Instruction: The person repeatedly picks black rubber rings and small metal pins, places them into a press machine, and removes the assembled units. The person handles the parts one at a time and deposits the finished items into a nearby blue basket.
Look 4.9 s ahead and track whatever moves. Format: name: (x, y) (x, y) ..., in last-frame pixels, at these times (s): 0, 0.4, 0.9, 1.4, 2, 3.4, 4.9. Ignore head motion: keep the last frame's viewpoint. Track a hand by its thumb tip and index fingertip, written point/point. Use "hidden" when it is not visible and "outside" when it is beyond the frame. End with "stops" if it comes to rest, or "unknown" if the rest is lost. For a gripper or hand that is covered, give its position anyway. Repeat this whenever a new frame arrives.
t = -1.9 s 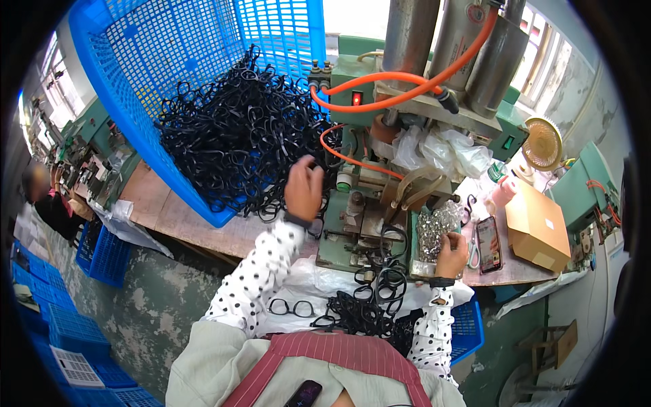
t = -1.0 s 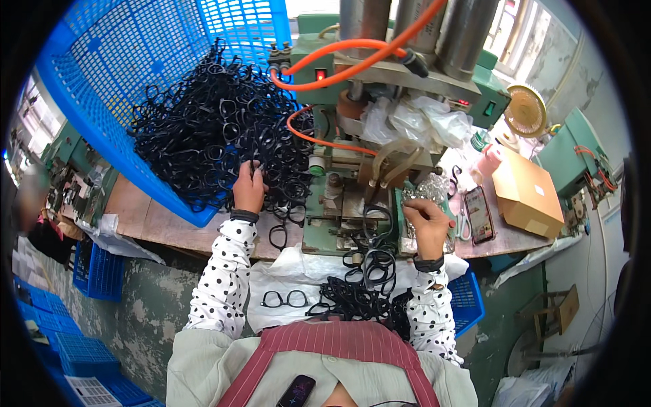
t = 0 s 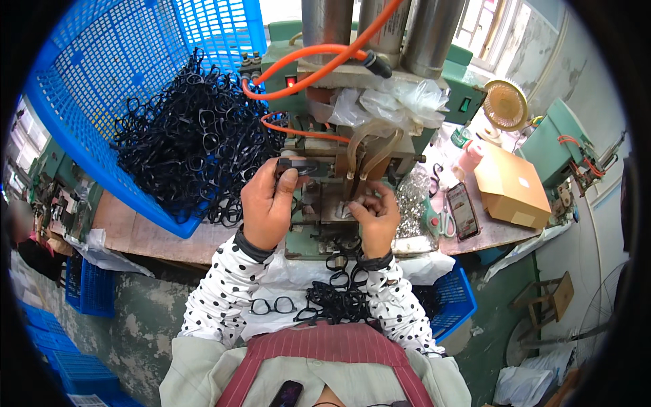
black eyeglass frame: (299, 167) (294, 170) (294, 170) (356, 240) (360, 250) (357, 245) hidden
black eyeglass frame: hidden hidden hidden hidden hidden (265, 176) (361, 245)
left hand: (292, 171)/(298, 164) (292, 173)/(299, 163) (296, 176)/(301, 166) (348, 257)/(372, 245) (347, 254)/(367, 244) (265, 179)/(266, 167) (256, 240)/(259, 234)
right hand: (351, 205)/(366, 184) (345, 203)/(363, 182) (347, 204)/(367, 181) (410, 198)/(422, 185) (413, 213)/(413, 210) (355, 207)/(367, 189) (415, 215)/(417, 211)

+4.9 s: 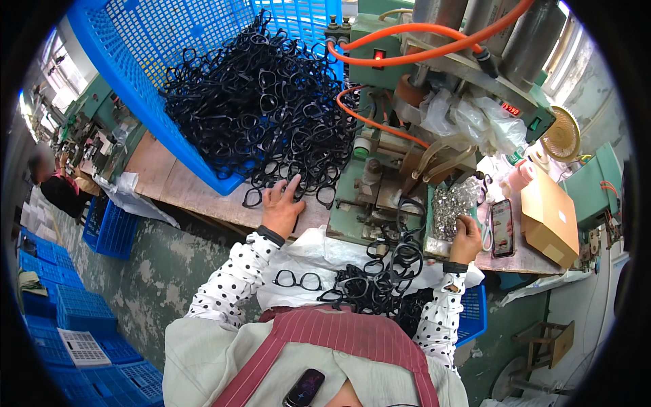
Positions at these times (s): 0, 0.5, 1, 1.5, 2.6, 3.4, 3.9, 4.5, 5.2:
black eyeglass frame: hidden (354, 194) (390, 223) (401, 240) (404, 239) (400, 242) hidden hidden hidden
black eyeglass frame: hidden hidden hidden hidden hidden (337, 174) (367, 141) (408, 243) (408, 240)
left hand: (297, 210)/(302, 205) (351, 192)/(362, 183) (402, 250)/(419, 237) (398, 249)/(425, 242) (288, 155)/(294, 163) (332, 179)/(334, 165) (365, 146)/(371, 138) (396, 249)/(421, 244) (392, 249)/(409, 234)
right hand: (459, 221)/(462, 218) (437, 203)/(439, 196) (412, 198)/(430, 186) (455, 203)/(468, 196) (462, 215)/(464, 213) (418, 200)/(422, 191) (403, 193)/(429, 179) (428, 193)/(450, 175) (462, 219)/(463, 217)

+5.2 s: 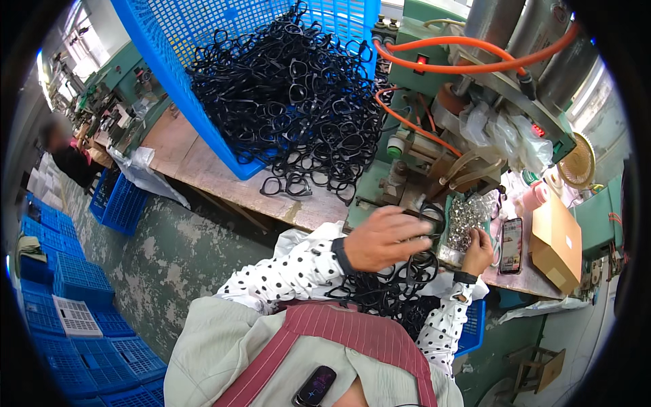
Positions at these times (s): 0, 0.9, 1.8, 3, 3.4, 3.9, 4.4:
black eyeglass frame: hidden (292, 164) (417, 244) (413, 242) (413, 242) (414, 238) hidden
black eyeglass frame: hidden hidden hidden hidden hidden (337, 160) (411, 248)
left hand: (408, 251)/(426, 237) (300, 158)/(289, 141) (411, 252)/(437, 246) (332, 175)/(331, 166) (332, 158)/(325, 152) (348, 165)/(341, 167) (417, 258)/(438, 249)
right hand: (474, 230)/(475, 229) (464, 215)/(465, 211) (445, 199)/(467, 186) (469, 226)/(470, 225) (469, 222)/(470, 220) (431, 201)/(442, 190) (450, 202)/(470, 189)

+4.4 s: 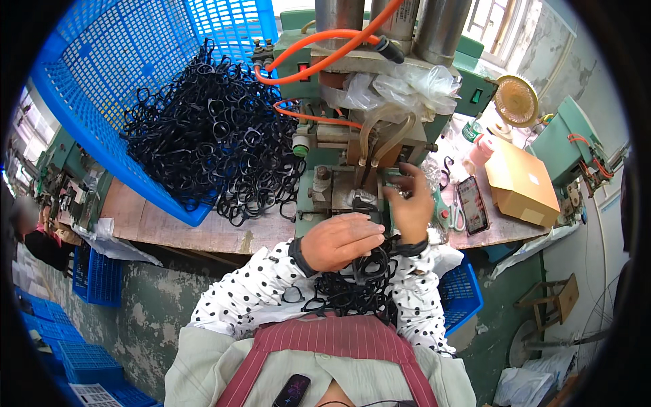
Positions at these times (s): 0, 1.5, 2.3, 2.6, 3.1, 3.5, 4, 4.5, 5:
black eyeglass frame: hidden (236, 124) (264, 197) (369, 235) (372, 236) (366, 232) (364, 237) stops
left hand: (367, 252)/(381, 237) (239, 131)/(232, 138) (231, 183)/(230, 182) (354, 266)/(347, 256) (369, 251)/(368, 241) (367, 248)/(364, 240) (354, 247)/(344, 227) (344, 239)/(342, 229) (352, 250)/(351, 236)
right hand: (387, 188)/(403, 168) (413, 207)/(416, 202) (359, 190)/(381, 171) (401, 186)/(415, 171) (430, 201)/(438, 194) (410, 213)/(417, 207) (419, 203)/(422, 200) (416, 202)/(418, 197) (367, 202)/(375, 185)

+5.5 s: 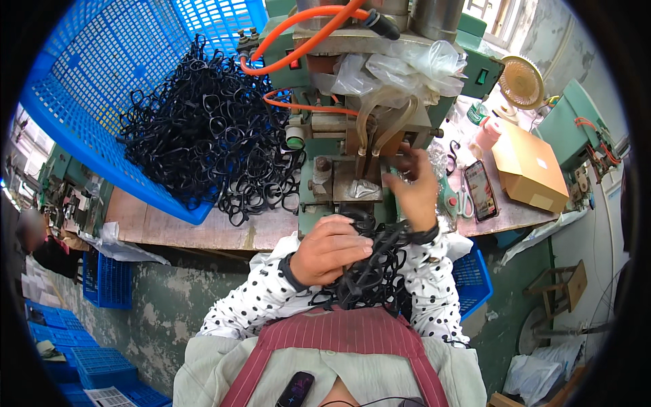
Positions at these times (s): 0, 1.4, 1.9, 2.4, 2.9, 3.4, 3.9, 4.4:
black eyeglass frame: (364, 236) (376, 229) (376, 229) hidden hidden hidden hidden hidden
black eyeglass frame: hidden (253, 193) (259, 188) (305, 138) (373, 231) stops
bunch of black eyeglass frames: (368, 285) (368, 285) (368, 285) (368, 285) (368, 285) (368, 285) (382, 284) (405, 293)
left hand: (353, 257)/(369, 249) (253, 185)/(255, 187) (263, 187)/(265, 180) (305, 150)/(304, 140) (364, 242)/(383, 231) (361, 240)/(381, 225) (361, 290)/(353, 281) (290, 208)/(288, 203)
right hand: (387, 176)/(406, 150) (431, 188)/(432, 185) (421, 184)/(424, 178) (365, 184)/(379, 170) (410, 174)/(421, 166) (420, 193)/(423, 191) (434, 187)/(435, 183) (424, 186)/(425, 180)

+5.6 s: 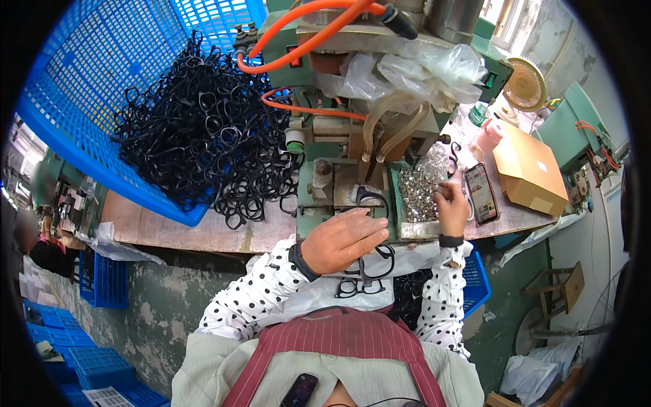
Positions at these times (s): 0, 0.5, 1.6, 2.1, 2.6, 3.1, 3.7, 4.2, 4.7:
black eyeglass frame: hidden hidden (297, 189) (351, 210) (383, 237) (342, 237) (342, 237) (371, 244) hidden
black eyeglass frame: hidden hidden hidden hidden hidden hidden (254, 192) (350, 202) (364, 236)
left hand: (367, 245)/(386, 233) (365, 253)/(375, 231) (291, 195)/(293, 176) (351, 242)/(369, 230) (369, 243)/(391, 233) (292, 209)/(298, 193) (250, 190)/(259, 180) (359, 240)/(376, 229) (359, 232)/(371, 225)
right hand: (436, 194)/(443, 186) (436, 193)/(437, 191) (392, 195)/(391, 184) (367, 184)/(388, 161) (427, 206)/(433, 197) (423, 195)/(426, 192) (425, 197)/(427, 191) (380, 198)/(382, 181) (369, 186)/(388, 161)

